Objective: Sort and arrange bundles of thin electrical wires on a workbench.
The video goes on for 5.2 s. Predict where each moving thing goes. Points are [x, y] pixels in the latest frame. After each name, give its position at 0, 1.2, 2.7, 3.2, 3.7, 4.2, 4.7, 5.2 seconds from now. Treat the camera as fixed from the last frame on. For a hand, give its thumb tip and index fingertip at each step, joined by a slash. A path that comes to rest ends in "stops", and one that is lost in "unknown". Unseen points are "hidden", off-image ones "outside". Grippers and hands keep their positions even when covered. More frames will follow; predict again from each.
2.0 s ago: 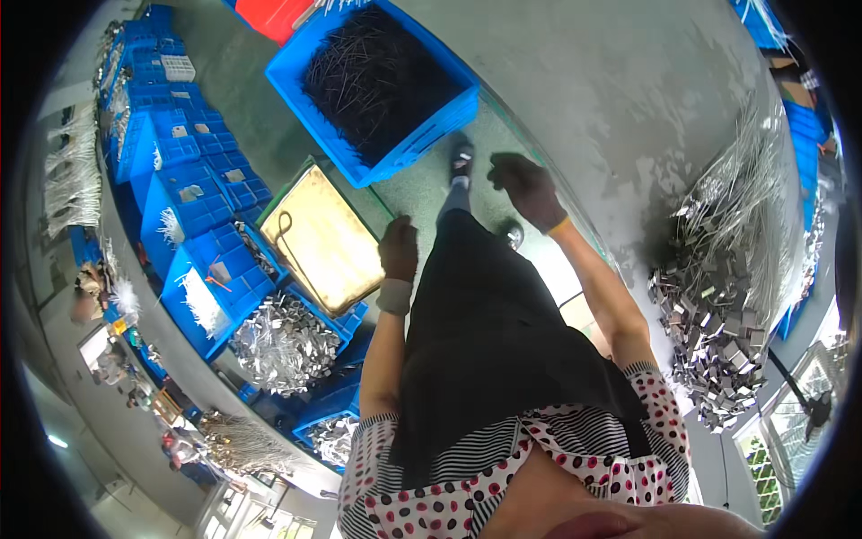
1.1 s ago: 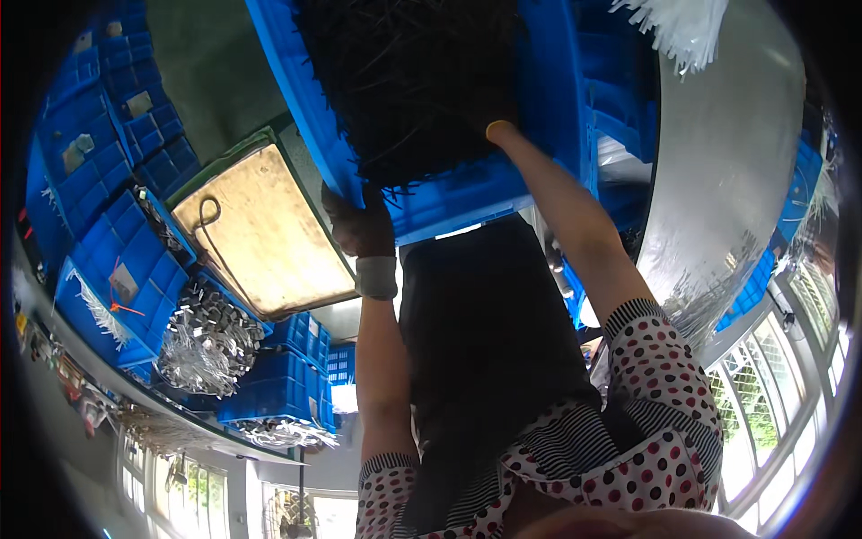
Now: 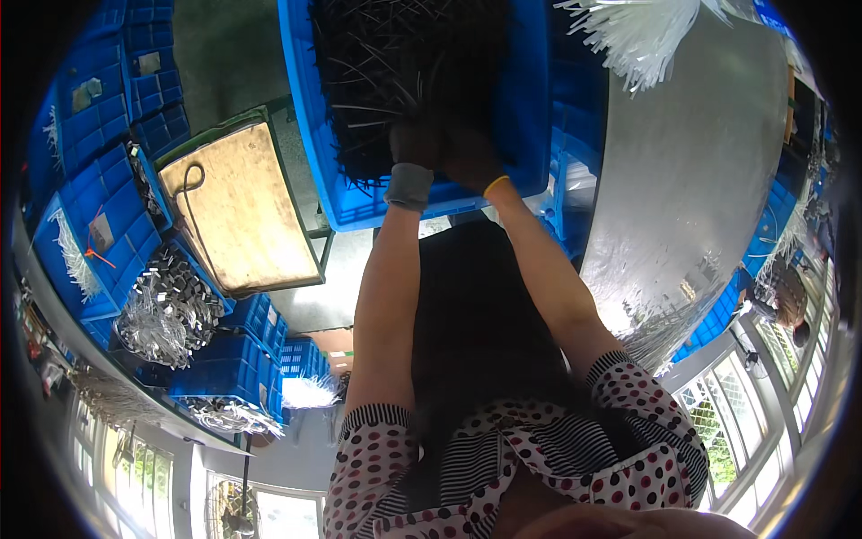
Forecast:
bundle of black sleeves: [415, 119] [376, 116] [426, 135] [382, 122] [379, 113] [422, 147] [411, 145] [411, 133]
left hand: [440, 120]/[436, 102] [406, 136]/[403, 122] [440, 163]/[437, 165] [423, 145]/[419, 132] [401, 107]/[400, 89] [442, 166]/[438, 173] [438, 159]/[432, 157] [436, 152]/[434, 146]
right hand: [427, 147]/[436, 123] [463, 40]/[461, 26] [472, 76]/[464, 58] [446, 98]/[451, 69] [432, 170]/[432, 158] [435, 96]/[426, 75] [451, 91]/[441, 76] [451, 107]/[439, 86]

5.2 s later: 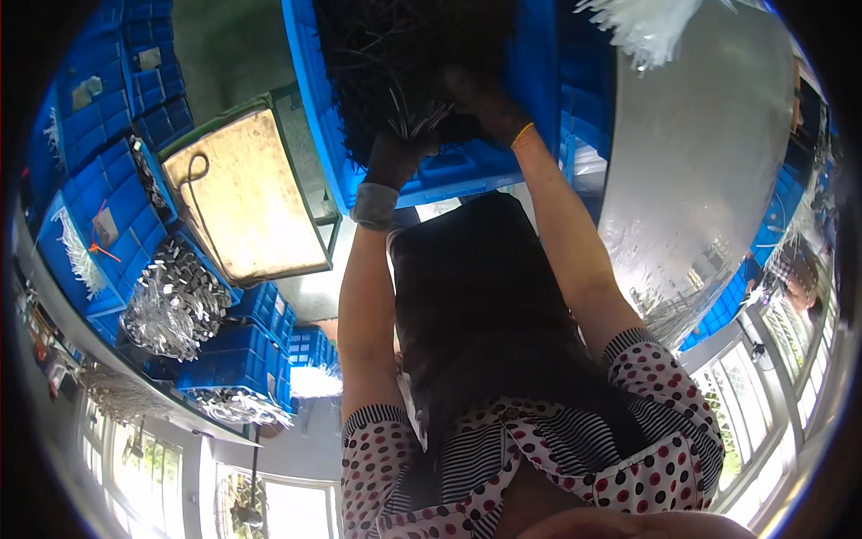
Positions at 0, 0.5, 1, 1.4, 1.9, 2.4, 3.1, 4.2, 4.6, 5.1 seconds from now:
bundle of black sleeves: [412, 121] [417, 103] [469, 75] [548, 206] [537, 335] [589, 299] [573, 310] [600, 322] [613, 299] [629, 284]
white wire with metal terminal: hidden hidden hidden hidden hidden hidden [613, 373] [500, 362] [511, 355] [565, 326]
left hand: [437, 138]/[435, 133] [440, 134]/[437, 142] [496, 67]/[514, 59] [548, 227]/[545, 229] [508, 361]/[511, 357] [556, 307]/[548, 309] [548, 328]/[541, 317] [589, 335]/[589, 329] [602, 313]/[600, 307] [626, 293]/[625, 293]
right hand: [451, 93]/[438, 73] [458, 42]/[464, 20] [473, 132]/[519, 106] [559, 236]/[554, 211] [560, 351]/[563, 347] [582, 372]/[581, 371] [567, 375]/[565, 376] [370, 356]/[361, 358] [390, 362]/[381, 365] [446, 340]/[440, 338]

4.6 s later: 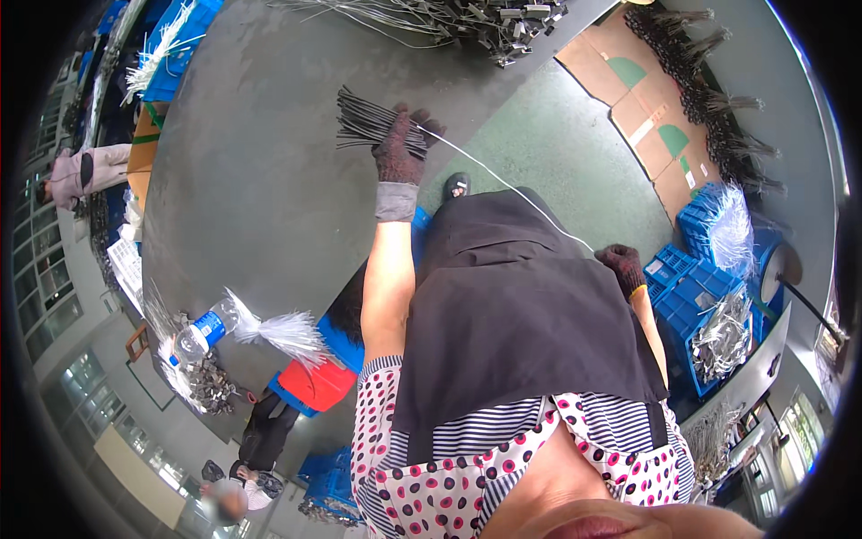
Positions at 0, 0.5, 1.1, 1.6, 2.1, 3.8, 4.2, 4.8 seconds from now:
bundle of black sleeves: [380, 124] [355, 128] [367, 122] [321, 105] [341, 115] [300, 68] [312, 47] [284, 57]
white wire with metal terminal: [509, 186] [441, 157] [386, 111] [413, 141] [331, 91] [340, 56] stops
left hand: [401, 116]/[403, 107] [364, 115]/[367, 108] [382, 110]/[391, 104] [338, 97]/[347, 95] [360, 94]/[372, 99] [305, 46]/[310, 46] [322, 39]/[335, 37] [283, 42]/[290, 35]
right hand: [600, 253]/[605, 261] [553, 214]/[556, 217] [473, 141]/[471, 149] [533, 196]/[528, 202] [402, 128]/[400, 139] [370, 163]/[375, 151] [350, 195]/[346, 179] [397, 168]/[383, 157]

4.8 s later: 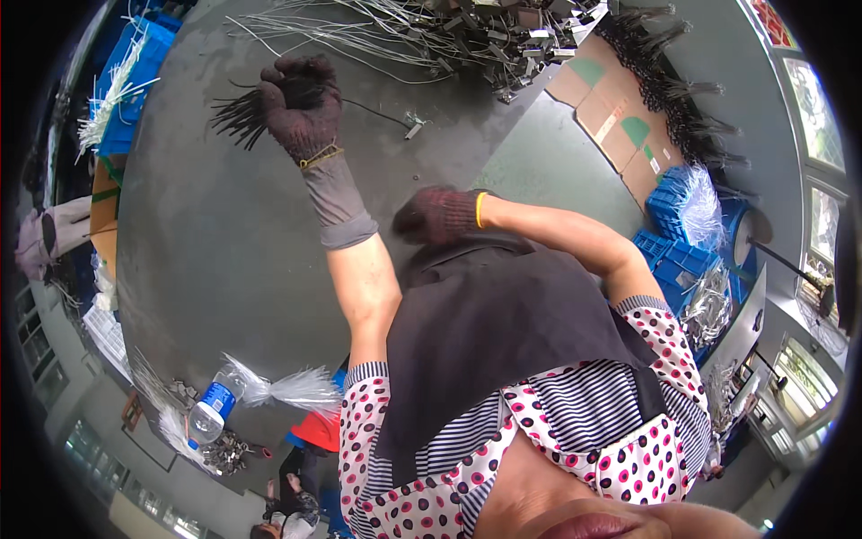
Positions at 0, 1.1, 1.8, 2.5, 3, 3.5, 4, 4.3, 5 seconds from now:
bundle of black sleeves: [267, 106] [409, 136] [377, 150] [344, 183] [348, 184] [399, 145] [349, 138] [337, 164] [504, 134]
white wire with metal terminal: hidden [443, 127] [531, 219] [489, 205] [466, 209] [355, 128] [300, 111] stops
left hand: [264, 88]/[271, 78] [432, 126]/[444, 128] [396, 134]/[403, 128] [356, 163]/[360, 157] [370, 171]/[384, 175] [451, 163]/[442, 145] [363, 146]/[361, 152] [367, 172]/[371, 169] [534, 146]/[537, 139]
right hand: [404, 219]/[386, 208] [514, 206]/[510, 200] [587, 273]/[587, 279] [562, 254]/[564, 262] [542, 242]/[546, 245] [433, 123]/[441, 122] [509, 58]/[488, 57] [476, 71]/[481, 47] [624, 244]/[621, 235]

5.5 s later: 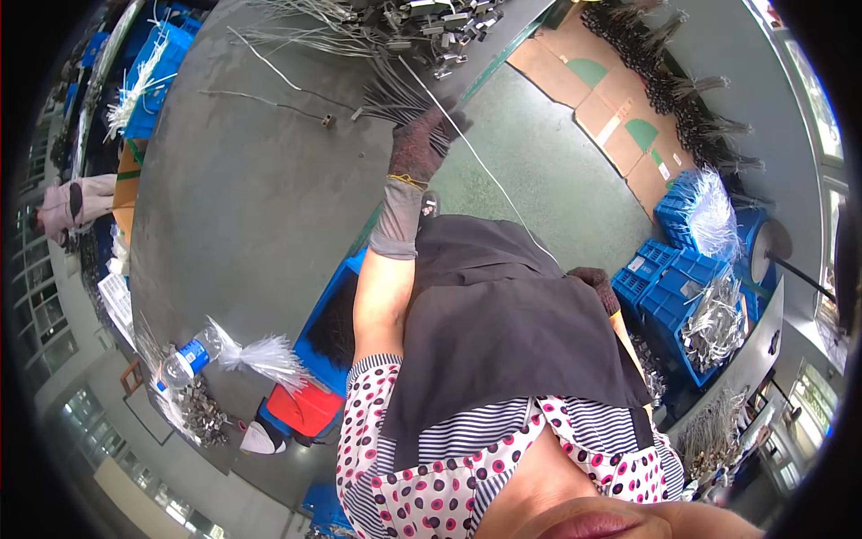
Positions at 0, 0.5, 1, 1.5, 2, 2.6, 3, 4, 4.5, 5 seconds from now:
bundle of black sleeves: [407, 105] [335, 130] [293, 163] [289, 170] [278, 192] [374, 153] [343, 154] [298, 135] [410, 100] [355, 102]
white wire with metal terminal: [482, 164] [434, 176] [441, 192] [430, 191] [423, 200] [432, 171] [347, 143] [265, 106] stops
white wire with metal terminal: hidden hidden hidden hidden hidden hidden hidden [348, 33] [459, 81] [473, 154]
left hand: [440, 107]/[441, 98] [365, 123]/[368, 114] [309, 145]/[317, 135] [304, 149]/[311, 144] [302, 170]/[309, 164] [407, 167]/[410, 154] [372, 146]/[376, 142] [306, 143]/[305, 152] [435, 106]/[448, 108] [386, 91]/[401, 85]
right hand: [569, 284]/[568, 282] [565, 263]/[566, 264] [574, 256]/[574, 258] [565, 248]/[565, 249] [537, 242]/[542, 246] [484, 201]/[480, 201] [422, 200]/[420, 210] [407, 37]/[418, 37] [512, 175]/[503, 161] [557, 272]/[557, 271]

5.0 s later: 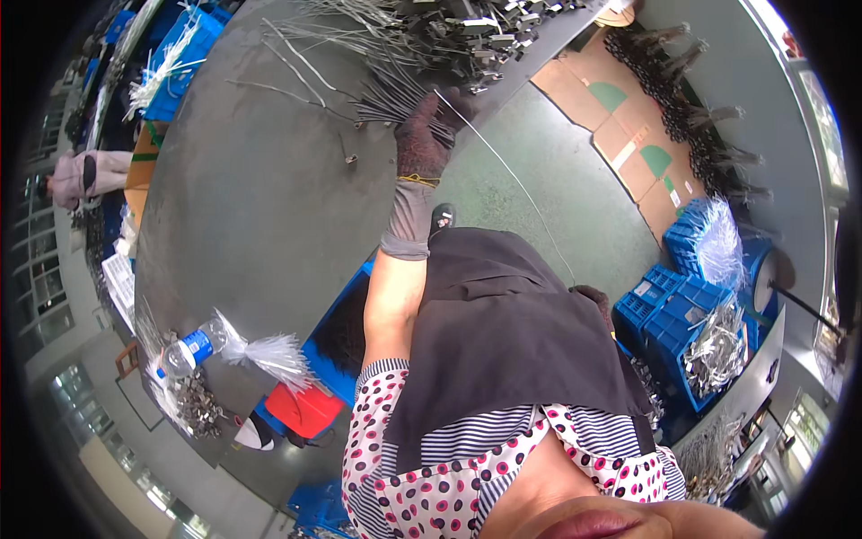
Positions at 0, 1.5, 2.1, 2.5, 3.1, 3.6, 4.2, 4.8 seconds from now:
bundle of black sleeves: [401, 105] [321, 185] [349, 152] [335, 143] [327, 120] [277, 155] [281, 213] [414, 124]
white wire with metal terminal: [509, 171] [384, 193] [335, 156] [331, 135] [305, 104] [290, 116] stops
left hand: [434, 99]/[448, 95] [347, 173]/[352, 162] [384, 152]/[391, 146] [360, 140]/[363, 134] [348, 120]/[352, 127] [296, 156]/[296, 162] [289, 199]/[296, 194] [440, 128]/[450, 125]
right hand: [574, 294]/[572, 294] [470, 197]/[482, 211] [422, 183]/[426, 194] [429, 140]/[423, 159] [413, 63]/[408, 46] [431, 56]/[437, 53] [438, 60]/[437, 55] [466, 149]/[464, 139]

